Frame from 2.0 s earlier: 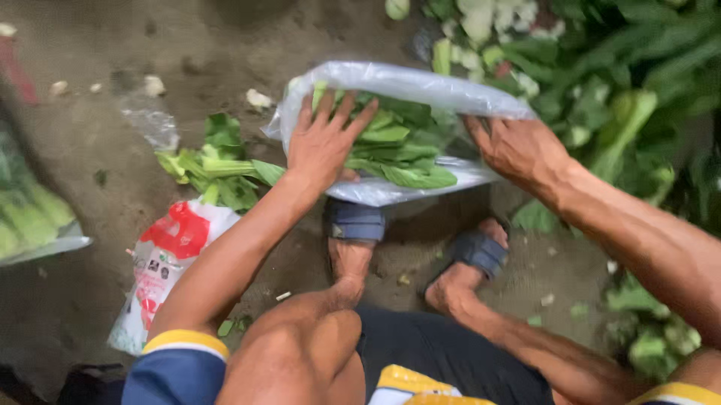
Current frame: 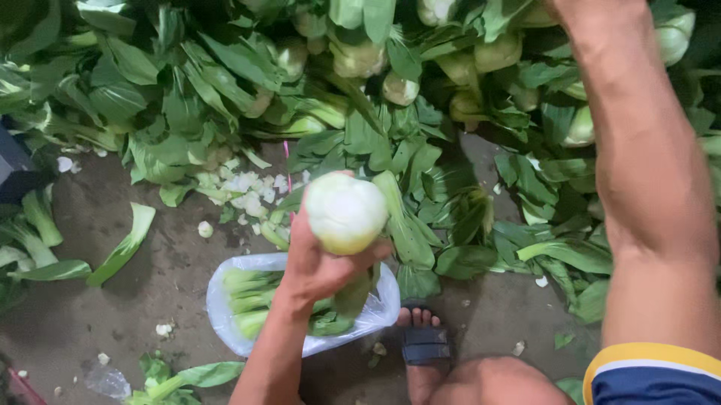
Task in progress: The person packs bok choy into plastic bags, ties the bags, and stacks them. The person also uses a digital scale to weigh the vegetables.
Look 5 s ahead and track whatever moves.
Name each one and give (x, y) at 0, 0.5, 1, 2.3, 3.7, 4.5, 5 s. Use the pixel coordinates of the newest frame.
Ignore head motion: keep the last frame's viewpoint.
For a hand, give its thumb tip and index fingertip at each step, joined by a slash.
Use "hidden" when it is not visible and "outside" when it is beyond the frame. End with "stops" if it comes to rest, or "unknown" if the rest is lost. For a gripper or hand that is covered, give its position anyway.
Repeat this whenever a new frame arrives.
clear plastic bag with rolled rim: (302, 304) (302, 304) (302, 304) (302, 304) (302, 304) (339, 283) (356, 279)
bunch of bok choy: (345, 223) (309, 255) (302, 265) (293, 313) (321, 336) (274, 297) (366, 297)
left hand: (388, 253)/(350, 183) (356, 262)/(313, 209) (350, 278)/(307, 219) (288, 306)/(277, 284) (325, 320)/(314, 286) (283, 320)/(288, 270) (366, 323)/(366, 251)

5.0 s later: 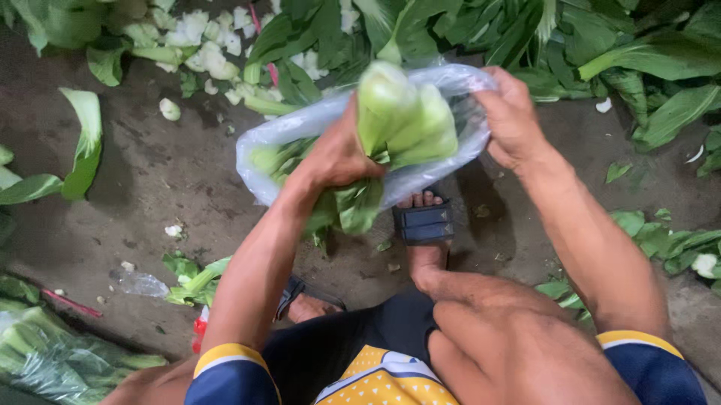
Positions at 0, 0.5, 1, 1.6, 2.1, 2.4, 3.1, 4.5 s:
clear plastic bag with rolled rim: (366, 137) (366, 140) (355, 149) (381, 134) (390, 143) (397, 141) (394, 151) (376, 125)
bunch of bok choy: (383, 141) (387, 147) (368, 129) (388, 137) (413, 153) (418, 146) (399, 142) (404, 129)
left hand: (387, 173)/(375, 80) (385, 163)/(399, 107) (365, 138)/(362, 122) (393, 109)/(382, 90) (414, 118)/(419, 102) (458, 121)/(442, 86) (440, 167)/(453, 147) (462, 114)/(446, 59)
right hand: (467, 84)/(465, 80) (452, 83)/(462, 72) (440, 157)/(442, 156) (487, 112)/(487, 110) (480, 99)/(488, 100) (499, 112)/(505, 117) (502, 127)/(500, 134) (454, 49)/(456, 46)

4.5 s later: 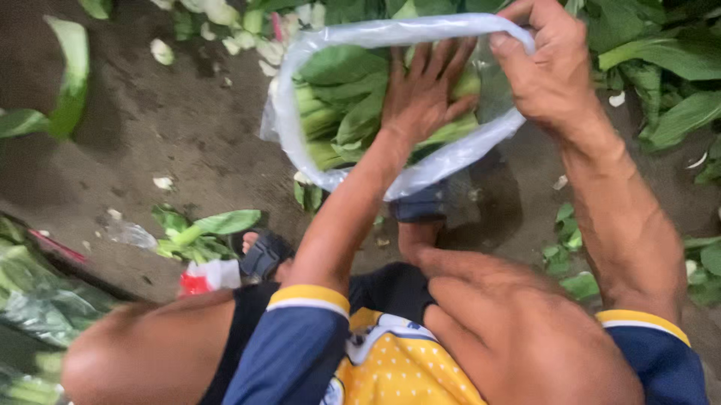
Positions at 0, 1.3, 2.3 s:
clear plastic bag with rolled rim: (394, 104) (353, 159) (376, 175)
bunch of bok choy: (417, 110) (399, 127) (431, 172)
left hand: (479, 101)/(470, 40) (385, 133)/(367, 81) (430, 106)/(429, 64)
right hand: (483, 32)/(485, 28) (517, 93)/(527, 83) outside

